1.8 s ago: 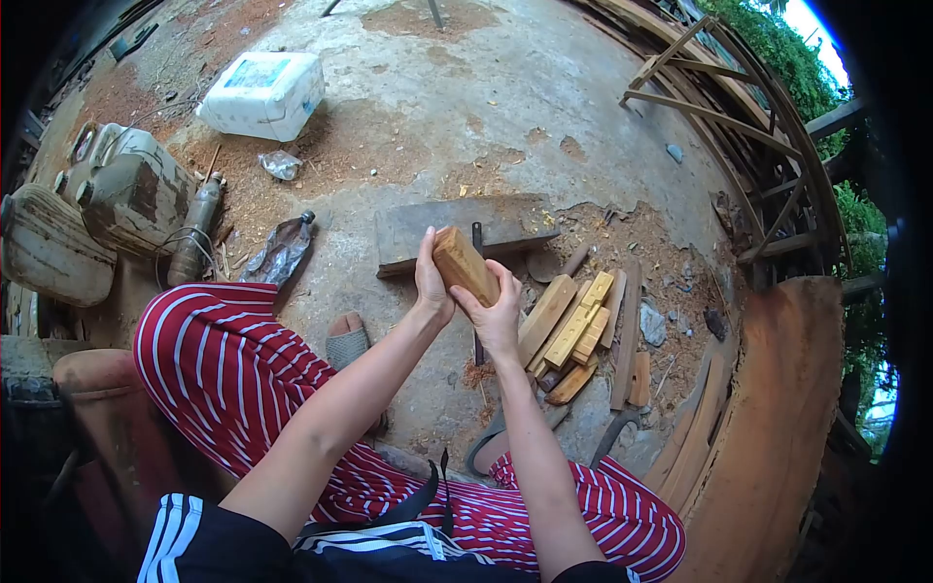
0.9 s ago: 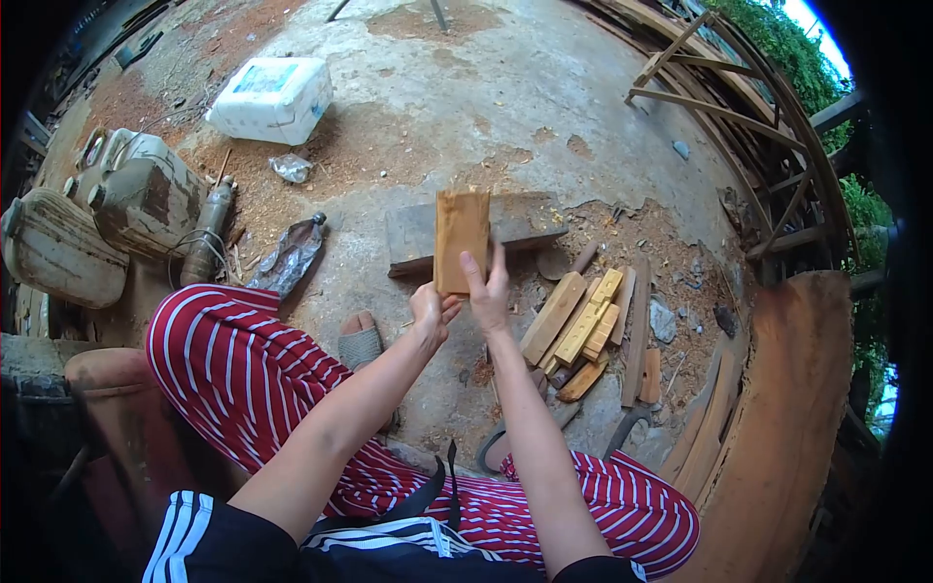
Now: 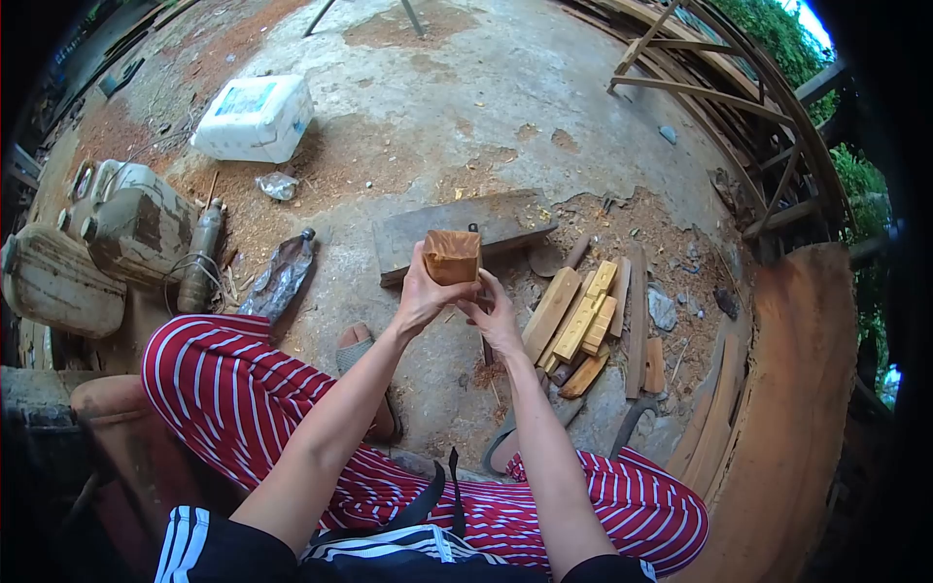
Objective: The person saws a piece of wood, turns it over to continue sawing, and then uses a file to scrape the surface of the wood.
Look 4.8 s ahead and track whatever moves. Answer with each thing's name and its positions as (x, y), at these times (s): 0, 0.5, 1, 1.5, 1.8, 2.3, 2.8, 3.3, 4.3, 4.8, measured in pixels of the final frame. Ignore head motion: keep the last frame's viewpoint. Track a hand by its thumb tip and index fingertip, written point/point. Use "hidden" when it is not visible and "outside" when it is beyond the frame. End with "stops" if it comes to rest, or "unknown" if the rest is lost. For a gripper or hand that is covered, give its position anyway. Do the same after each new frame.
short brown wooden block: (452, 258) (420, 232) (462, 220) (457, 217) (448, 217) (443, 217) (434, 223) (441, 219) stops
long flat metal file: (480, 291) (480, 282) (489, 206) (461, 209) (454, 209) (445, 208) (452, 195) (431, 211) (440, 203) (441, 203)
left hand: (478, 286)/(444, 246) (439, 248)/(409, 222) (466, 237)/(458, 203) (465, 232)/(454, 205) (458, 229)/(443, 202) (454, 227)/(437, 201) (452, 230)/(434, 204) (452, 233)/(434, 209) (455, 232)/(437, 205) (458, 234)/(441, 205)
right hand: (458, 298)/(477, 267) (487, 325)/(491, 311) (492, 253)/(502, 226) (475, 257)/(476, 235) (464, 255)/(466, 232) (459, 251)/(459, 234) (463, 229)/(468, 211) (451, 257)/(455, 234) (459, 243)/(463, 221) (456, 251)/(458, 230)

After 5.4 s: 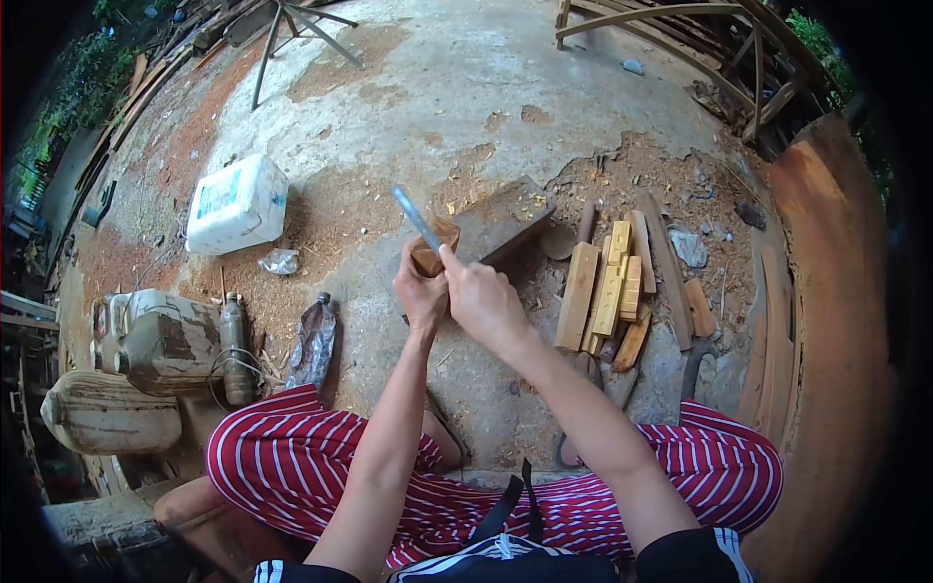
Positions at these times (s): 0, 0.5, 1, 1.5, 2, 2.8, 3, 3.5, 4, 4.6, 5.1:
short brown wooden block: (434, 248) (434, 251) (438, 243) (432, 249) (433, 250) (421, 254) (410, 255) (415, 242) (416, 234) (408, 239) (408, 240)
long flat metal file: (427, 235) (443, 221) (419, 244) (438, 224) (439, 222) (457, 239) (438, 240) (436, 231) (407, 250) (397, 222) (399, 213)
left hand: (450, 259)/(427, 240) (451, 260)/(428, 241) (448, 251)/(423, 233) (453, 253)/(428, 235) (451, 256)/(427, 240) (425, 275)/(415, 238) (405, 271)/(391, 220) (444, 263)/(411, 218) (439, 256)/(402, 225) (432, 250)/(398, 222) (434, 248)/(396, 219)
right hand: (451, 274)/(452, 252) (460, 255)/(462, 233) (451, 281)/(451, 259) (457, 260)/(455, 235) (462, 260)/(462, 238) (469, 252)/(458, 238) (453, 255)/(443, 240) (462, 264)/(450, 250) (448, 298)/(440, 269) (424, 265)/(421, 241) (423, 257)/(422, 230)

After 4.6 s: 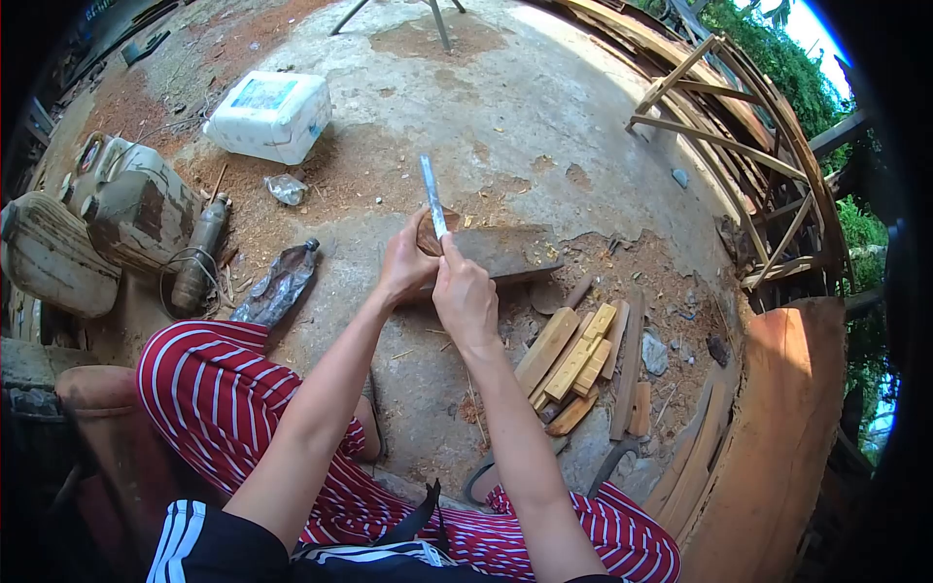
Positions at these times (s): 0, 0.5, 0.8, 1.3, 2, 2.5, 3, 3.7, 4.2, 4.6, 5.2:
short brown wooden block: (434, 232) (434, 233) (437, 235) (440, 236) (446, 235) (443, 237) (450, 239) (455, 242) (446, 242) (456, 245) (441, 240)
long flat metal file: (437, 213) (443, 205) (449, 204) (444, 219) (437, 223) (457, 208) (441, 228) (445, 227) (463, 211) (443, 228) (451, 215)
right hand: (443, 264)/(449, 241) (446, 257)/(455, 231) (449, 251)/(456, 229) (451, 263)/(460, 240) (445, 268)/(456, 245) (457, 252)/(466, 231) (446, 279)/(456, 256) (449, 277)/(460, 255) (459, 254)/(473, 231) (451, 276)/(462, 250) (451, 260)/(466, 236)

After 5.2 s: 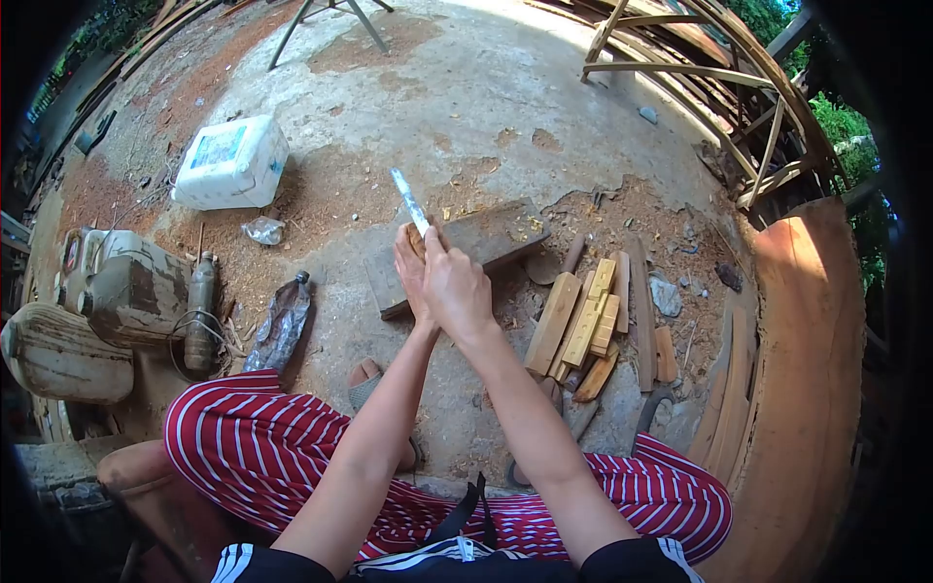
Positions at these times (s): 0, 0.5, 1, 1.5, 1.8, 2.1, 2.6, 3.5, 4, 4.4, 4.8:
long flat metal file: (417, 216) (423, 215) (424, 217) (425, 236) (418, 241) (422, 224) (426, 221) (436, 214) (421, 228) (435, 209) (437, 203)
left hand: (440, 246)/(407, 226) (443, 249)/(407, 226) (445, 251)/(408, 222) (449, 252)/(408, 221) (452, 262)/(421, 225) (448, 257)/(422, 214) (450, 262)/(426, 218) stops
right hand: (429, 259)/(438, 232) (437, 260)/(442, 233) (443, 260)/(446, 235) (445, 291)/(447, 262) (445, 287)/(446, 257) (442, 273)/(445, 246) (444, 273)/(447, 247) (454, 256)/(454, 229) (444, 283)/(444, 255) (450, 256)/(454, 231) (449, 250)/(452, 224)

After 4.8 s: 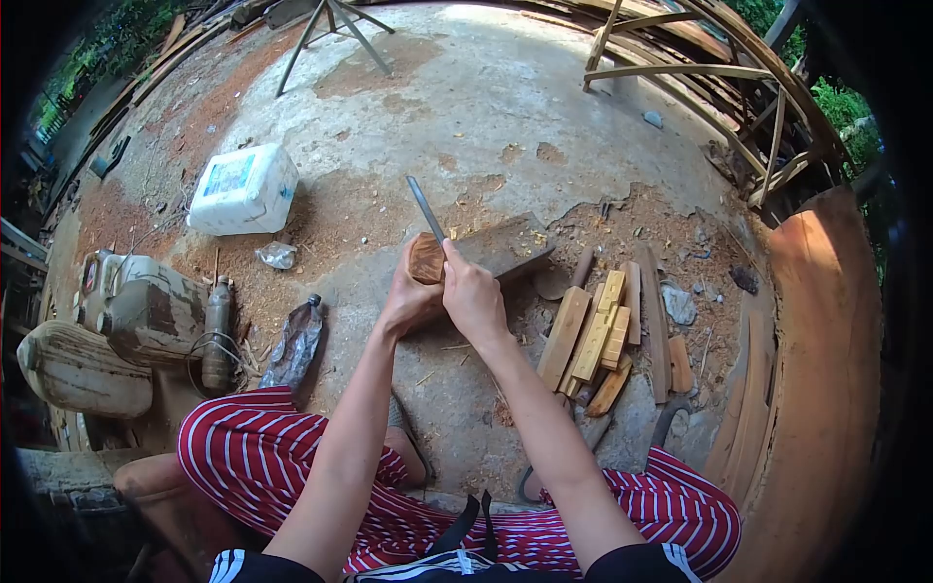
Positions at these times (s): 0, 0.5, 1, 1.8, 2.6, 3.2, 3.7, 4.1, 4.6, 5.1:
long flat metal file: (434, 226) (426, 248) (439, 235) (422, 255) (429, 255) (459, 221) (463, 248) (451, 242) (424, 266) (438, 240)
left hand: (453, 285)/(430, 238) (453, 284)/(432, 237) (458, 283)/(433, 241) (454, 287)/(430, 241) (453, 290)/(431, 237) (455, 292)/(435, 240) (441, 293)/(432, 236) (455, 294)/(446, 247) stops
right hand: (448, 271)/(451, 246) (444, 296)/(446, 267) (453, 282)/(454, 259) (451, 301)/(449, 274) (455, 306)/(456, 280) (468, 255)/(473, 235) (477, 282)/(477, 266) (464, 293)/(468, 265) (448, 322)/(450, 292) (458, 286)/(457, 259)

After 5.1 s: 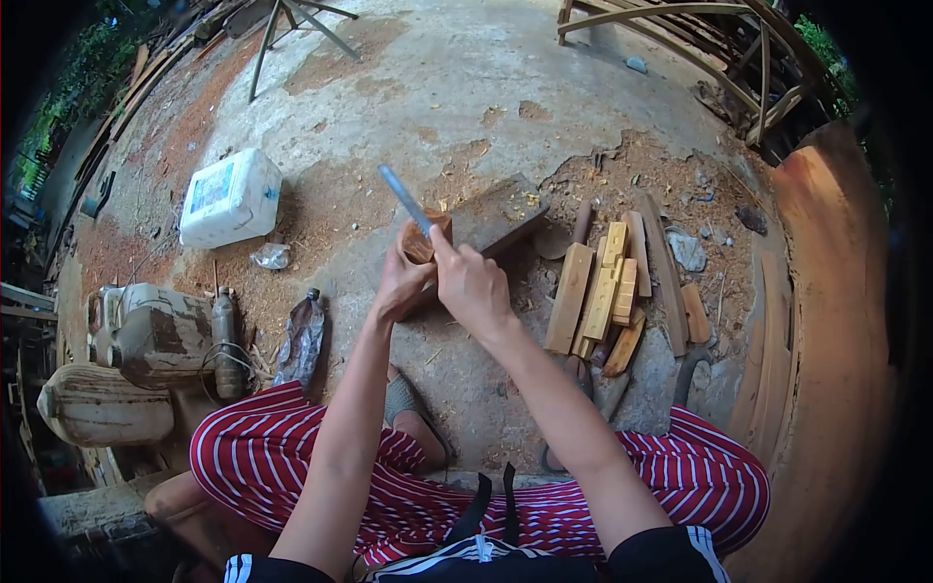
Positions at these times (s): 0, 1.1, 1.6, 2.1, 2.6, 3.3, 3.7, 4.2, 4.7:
long flat metal file: (417, 214) (430, 203) (419, 220) (470, 219) (413, 229) (408, 231) (416, 227) (394, 233) (461, 231)
left hand: (447, 257)/(427, 220) (446, 254)/(424, 214) (449, 257)/(425, 216) (444, 261)/(429, 211) (413, 263)/(399, 229) (412, 266)/(398, 230) (404, 269)/(393, 233) (404, 264)/(395, 227) (411, 269)/(411, 225)
right hand: (444, 259)/(441, 230) (450, 244)/(448, 220) (444, 267)/(442, 239) (485, 247)/(485, 232) (433, 265)/(431, 242) (428, 264)/(427, 245) (437, 269)/(433, 251) (425, 269)/(418, 251) (476, 254)/(473, 242)

